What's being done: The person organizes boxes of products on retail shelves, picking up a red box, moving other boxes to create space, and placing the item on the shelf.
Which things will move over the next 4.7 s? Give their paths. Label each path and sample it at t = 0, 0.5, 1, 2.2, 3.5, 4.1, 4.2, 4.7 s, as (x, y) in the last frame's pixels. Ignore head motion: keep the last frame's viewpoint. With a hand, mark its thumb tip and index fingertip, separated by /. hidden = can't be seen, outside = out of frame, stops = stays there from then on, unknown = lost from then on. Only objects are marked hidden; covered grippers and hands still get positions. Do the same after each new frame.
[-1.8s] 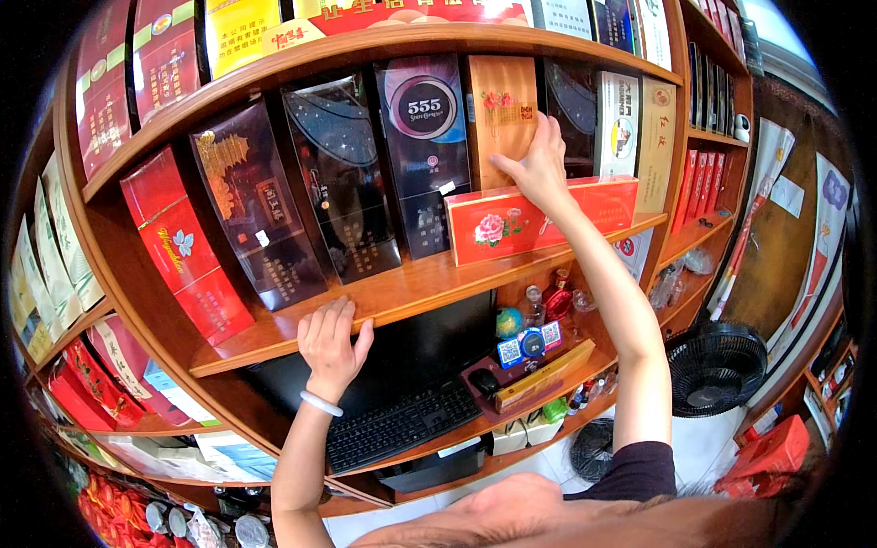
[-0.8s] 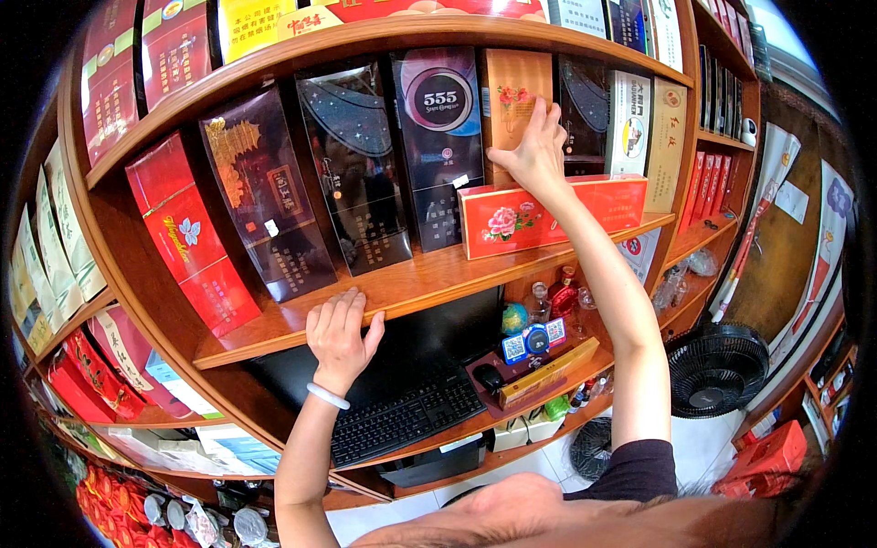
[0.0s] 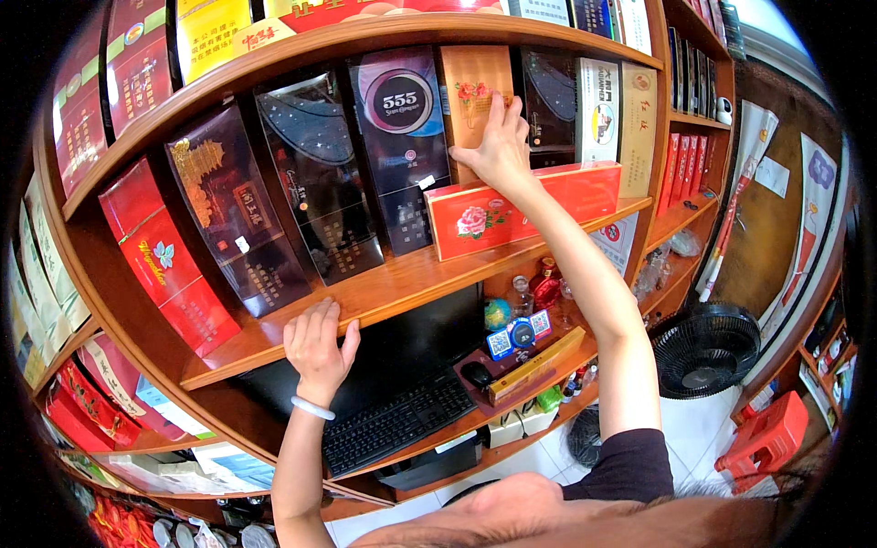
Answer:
right hand: (456, 155)/(500, 95) (526, 128)/(573, 99) (522, 132)/(570, 98) (521, 134)/(568, 93) (612, 163)/(600, 169) (582, 137)/(616, 125) (578, 137)/(615, 124) (574, 136)/(611, 120)

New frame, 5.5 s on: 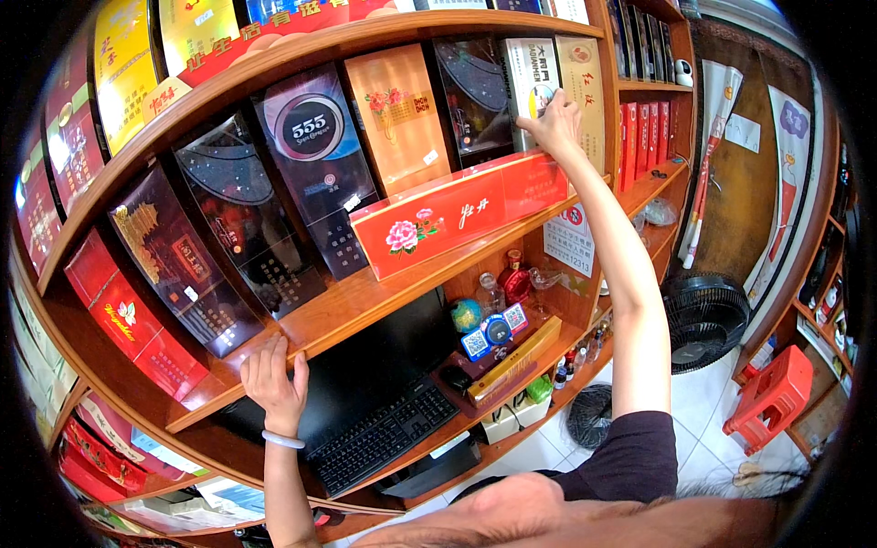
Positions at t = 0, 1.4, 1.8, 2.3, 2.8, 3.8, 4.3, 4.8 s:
gold carton with colorful stripes: (517, 362) (517, 362) (515, 362) (522, 363) (406, 418) (231, 348) (255, 330) (264, 321)
left hand: (299, 353)/(282, 340) (293, 356)/(280, 342) (294, 356)/(280, 341) (305, 352)/(287, 341) (254, 373)/(255, 352) (201, 389)/(183, 375) (223, 388)/(184, 381) (216, 393)/(180, 388)
right hand: (518, 123)/(557, 97) (474, 430)/(472, 427) (526, 357)/(518, 339) (538, 357)/(534, 348) (492, 374)/(465, 339) (286, 289)/(272, 261) (420, 254)/(414, 244) (476, 232)/(475, 228)

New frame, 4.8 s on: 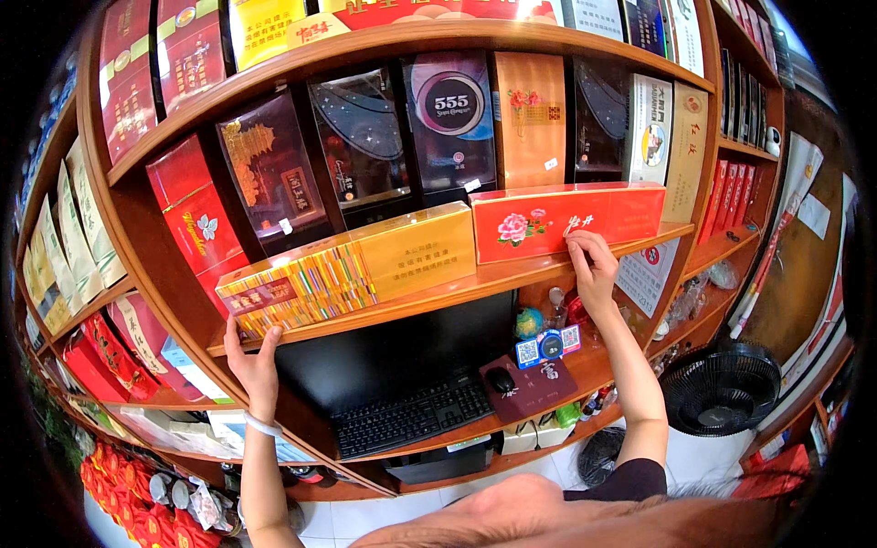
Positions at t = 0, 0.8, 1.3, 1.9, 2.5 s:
right hand: (573, 244)/(573, 241) (529, 208)/(538, 191) (531, 212)/(544, 194) (534, 201)/(544, 187) (528, 201)/(539, 188)

